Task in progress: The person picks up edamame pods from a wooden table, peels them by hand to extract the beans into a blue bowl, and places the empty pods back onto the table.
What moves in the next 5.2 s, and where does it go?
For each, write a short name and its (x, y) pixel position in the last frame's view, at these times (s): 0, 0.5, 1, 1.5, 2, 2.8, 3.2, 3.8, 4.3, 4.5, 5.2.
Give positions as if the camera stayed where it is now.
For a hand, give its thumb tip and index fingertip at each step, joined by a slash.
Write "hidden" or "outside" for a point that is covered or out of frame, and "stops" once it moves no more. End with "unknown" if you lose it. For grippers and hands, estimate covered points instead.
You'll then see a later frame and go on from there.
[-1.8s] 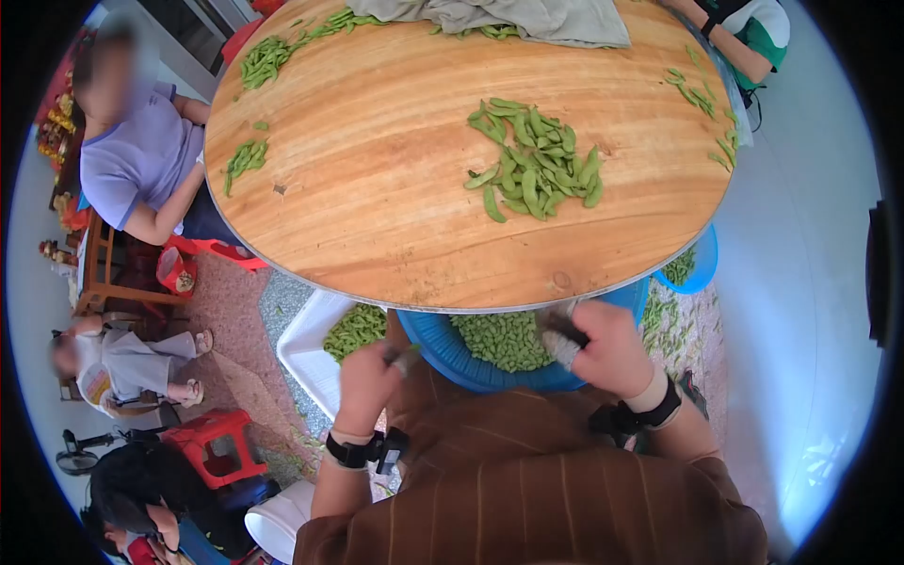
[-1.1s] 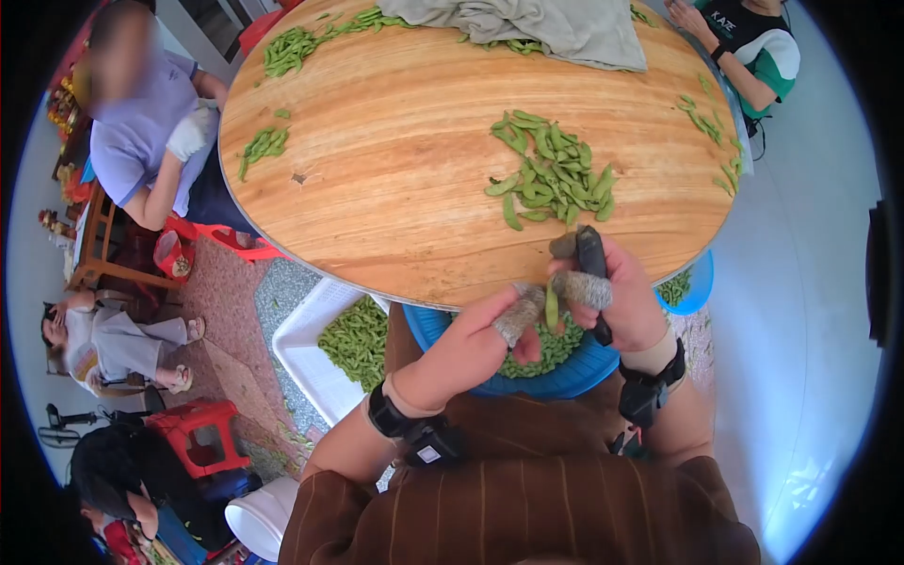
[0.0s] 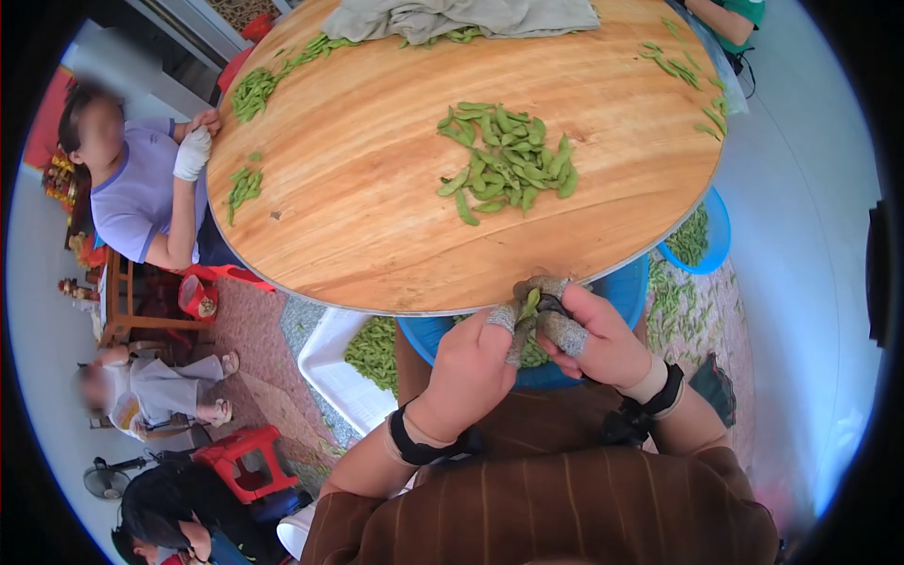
small black knife: (557, 309) (570, 360) (552, 343) (554, 344) (573, 372) (549, 316) (555, 313) (561, 314) (557, 338) (540, 298) (532, 299)
green edamame pod: (530, 304) (526, 331) (526, 334) (531, 333) (522, 334) (520, 336) hidden hidden hidden hidden hidden
left hand: (513, 323)/(515, 305) (511, 356)/(503, 333) (513, 353)/(516, 337) (513, 336)/(528, 335) (500, 349)/(497, 342) (520, 338)/(525, 343) (511, 330)/(509, 315) (513, 332)/(519, 315) (439, 335)/(442, 315) (367, 362)/(356, 333) (474, 293)/(474, 280)
right hand: (548, 323)/(528, 307) (550, 338)/(526, 325) (541, 352)/(523, 335) (541, 351)/(522, 338) (544, 345)/(532, 344) (535, 327)/(540, 313) (541, 327)/(549, 318) (541, 327)/(546, 327) (546, 354)/(558, 342) (524, 314)/(528, 299) (534, 301)/(519, 276)

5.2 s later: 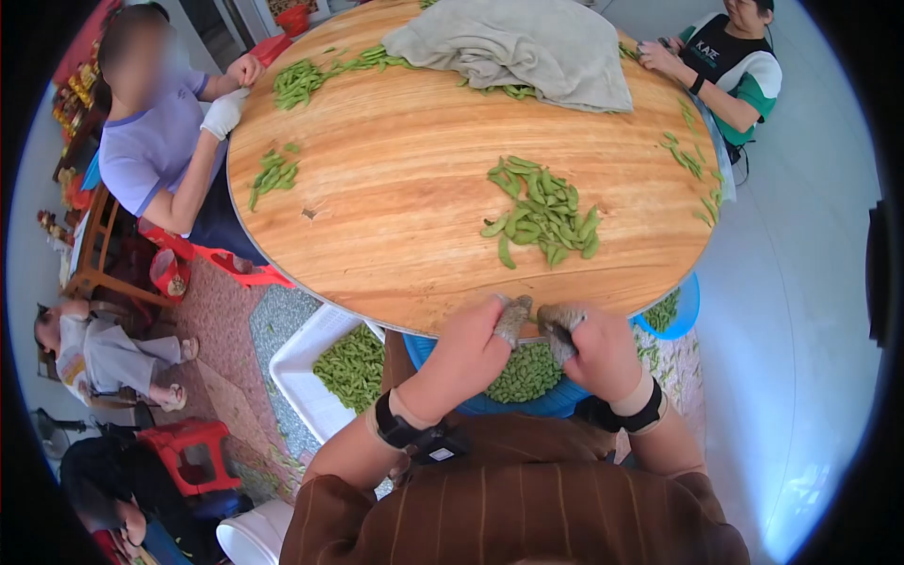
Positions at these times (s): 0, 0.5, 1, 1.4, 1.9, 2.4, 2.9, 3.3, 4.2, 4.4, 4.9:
small black knife: (562, 336) (563, 338) (567, 354) (573, 374) (572, 265) (584, 308) (591, 320) (602, 339) (587, 362) (590, 355) (582, 359)
green edamame pod: hidden (539, 319) (545, 345) (527, 369) hidden hidden hidden hidden hidden hidden hidden
green edamame pod: hidden hidden hidden hidden hidden hidden (561, 297) (571, 327) (561, 353) (559, 365) (554, 377)
left hand: (515, 325)/(514, 315) (525, 334)/(534, 336) (528, 349)/(540, 356) (516, 354)/(525, 364) (400, 377)/(392, 361) (542, 289)/(554, 285) (548, 318)/(558, 306) (553, 348)/(564, 343) (539, 341)/(551, 370) (542, 355)/(559, 380) (539, 366)/(548, 381)
right hand: (561, 338)/(556, 316) (553, 355)/(544, 323) (559, 363)/(540, 340) (567, 383)/(559, 345) (567, 277)/(579, 266) (575, 315)/(572, 290) (586, 328)/(572, 288) (601, 354)/(586, 313) (574, 374)/(562, 346) (577, 363)/(564, 353) (564, 370)/(557, 366)

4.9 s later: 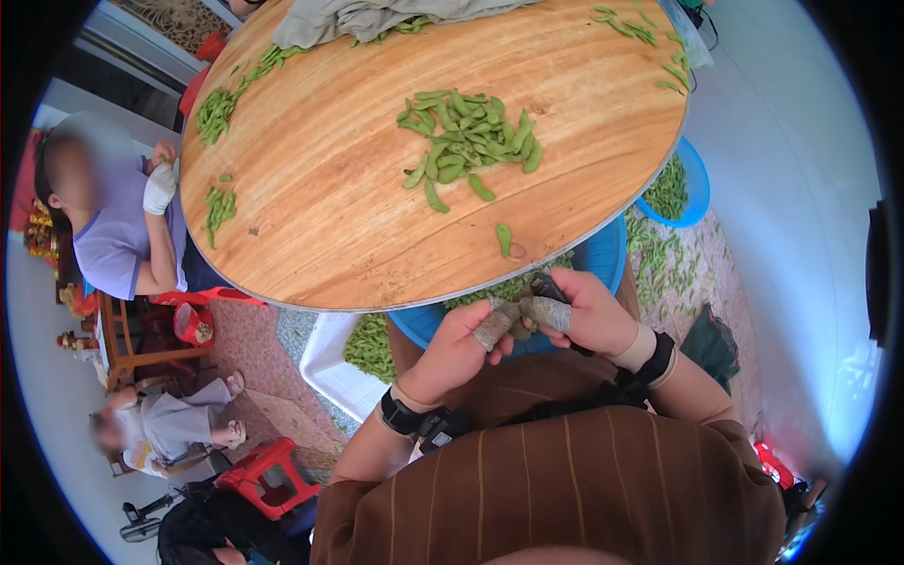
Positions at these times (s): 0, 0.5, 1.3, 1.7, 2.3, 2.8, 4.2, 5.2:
small black knife: (551, 292) (547, 306) (535, 246) (523, 245) (492, 189) (534, 287) (546, 302) (549, 314)
green edamame pod: (480, 186) (480, 186) (480, 186) (480, 186) (480, 186) (508, 303) (510, 306) (525, 327)
left hand: (504, 311)/(521, 324) (495, 304)/(502, 342) (369, 361)/(348, 356) (485, 300)/(496, 288) (379, 360)/(375, 341) (471, 307)/(488, 311) (513, 323)/(515, 309) (517, 340)/(524, 339)
right hand: (530, 310)/(524, 307) (524, 326)/(521, 306) (517, 265)/(533, 249) (502, 273)/(510, 262) (497, 204)/(505, 188) (513, 311)/(504, 283) (542, 317)/(530, 322) (537, 332)/(542, 315)

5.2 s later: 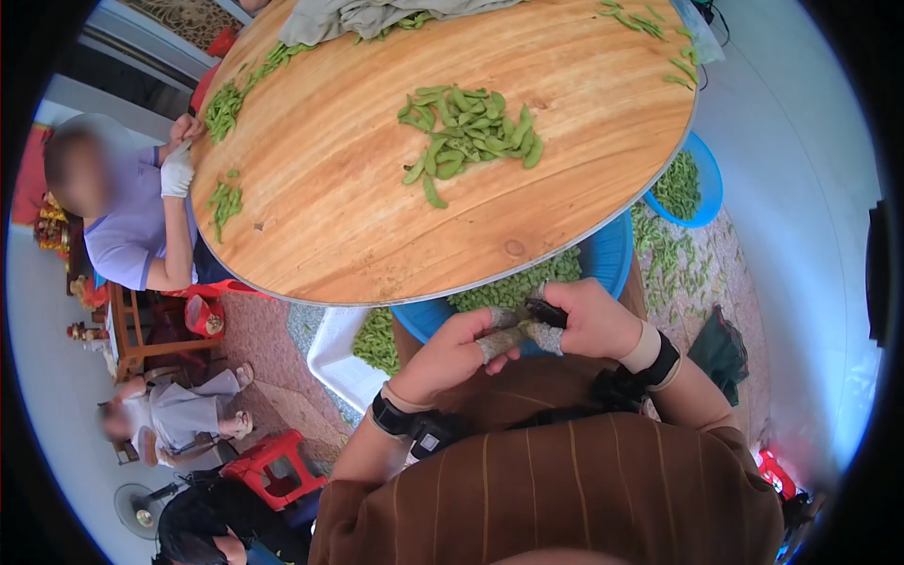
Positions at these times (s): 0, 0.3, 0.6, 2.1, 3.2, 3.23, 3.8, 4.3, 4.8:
small black knife: (548, 314) (551, 301) (552, 299) (541, 314) (528, 305) (530, 304) (501, 280) (475, 253) (511, 273)
green edamame pod: (524, 326) (516, 320) (496, 316) (519, 314) hidden hidden hidden hidden hidden
curved green edamame pod: (432, 192) (432, 192) (432, 192) (432, 192) (432, 192) (432, 192) (432, 192) (443, 250) (463, 267)
left hand: (514, 339)/(521, 339) (500, 317)/(507, 301) (488, 314)/(494, 299) (511, 322)/(520, 330) (506, 334)/(509, 337) (507, 334)/(510, 337) (365, 354)/(354, 335) (429, 303)/(446, 280) (451, 295)/(468, 284)
right hand: (535, 332)/(541, 314) (526, 329)/(536, 310) (534, 314)/(547, 297) (534, 323)/(523, 326) (515, 324)/(524, 328) (515, 324)/(523, 327) (490, 300)/(492, 282) (457, 269)/(465, 250) (497, 299)/(480, 290)

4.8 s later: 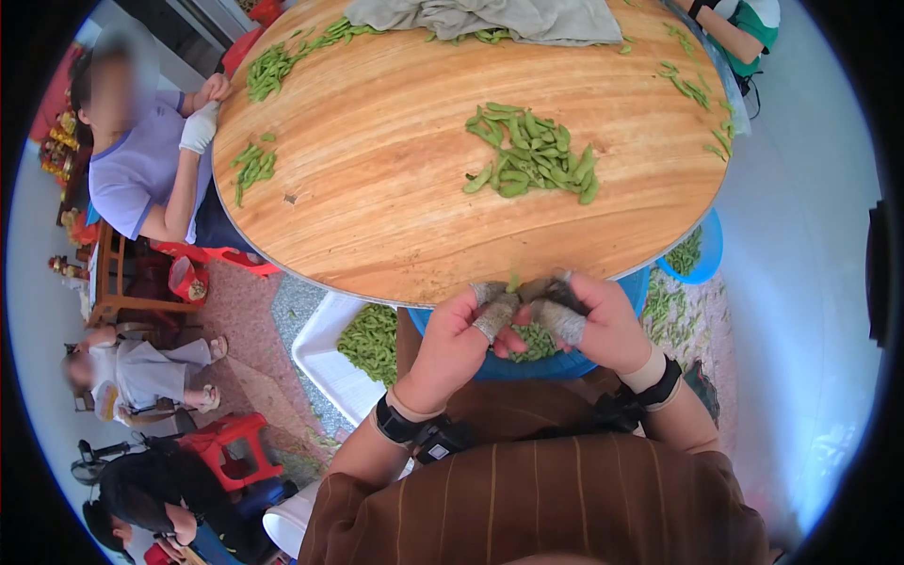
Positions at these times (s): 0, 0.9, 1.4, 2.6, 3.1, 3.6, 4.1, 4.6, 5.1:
small black knife: (565, 298) (566, 313) (567, 311) (576, 362) (580, 368) (552, 372) (564, 324) (567, 330) (638, 227)
curved green edamame pod: (513, 284) (531, 296) (530, 293) (524, 327) (527, 337) (525, 382) (524, 358) (522, 333) hidden
left hand: (501, 309)/(518, 301) (520, 325)/(526, 319) (503, 328)/(522, 307) (515, 345)/(518, 319) (511, 341)/(527, 348) (512, 386)/(520, 382) (501, 344)/(504, 349) (525, 344)/(531, 355) (459, 349)/(450, 350)
right hand: (548, 320)/(533, 309) (566, 332)/(548, 325) (565, 321)/(541, 303) (547, 332)/(537, 338) (556, 344)/(533, 341) (559, 386)/(547, 371) (546, 336)/(562, 325) (558, 344)/(561, 342) (620, 239)/(633, 226)

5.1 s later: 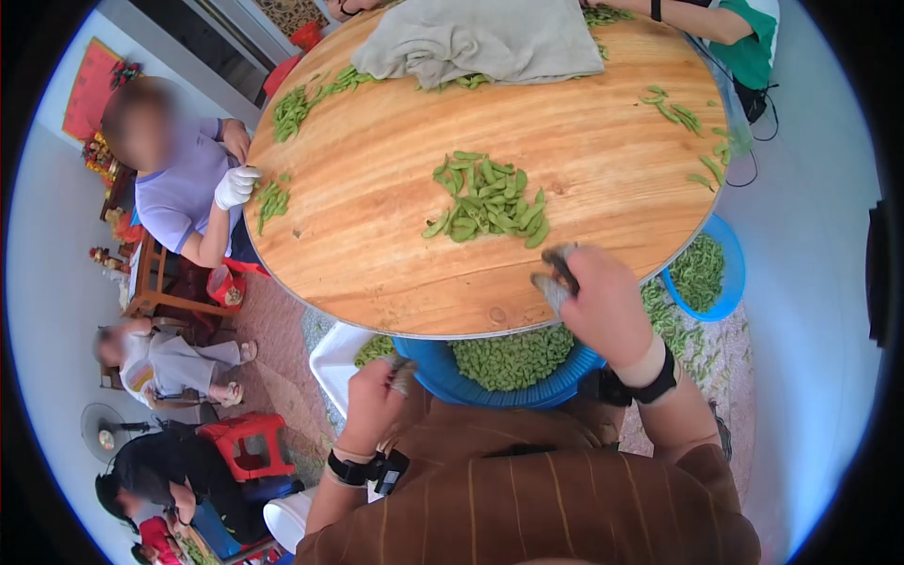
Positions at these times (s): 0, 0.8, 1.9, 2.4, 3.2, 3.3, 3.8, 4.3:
small black knife: (564, 273) (561, 268) (524, 346) (530, 398) (507, 377) (507, 373) (507, 366) (498, 377)
green edamame pod: (537, 236) (546, 250) (499, 332) (492, 360) (482, 361) (483, 359) (478, 373) (477, 382)
left hand: (407, 370)/(402, 371) (468, 367)/(475, 346) (483, 357)/(488, 352) (483, 384)/(484, 393) (458, 364)/(471, 367) (461, 369)/(473, 367) (460, 387)/(478, 375) (456, 386)/(462, 386)
right hand: (540, 285)/(560, 271) (558, 278)/(569, 266) (522, 367)/(503, 353) (506, 371)/(487, 362) (497, 381)/(487, 374) (492, 380)/(485, 372) (482, 384)/(486, 370) (474, 392)/(478, 372)

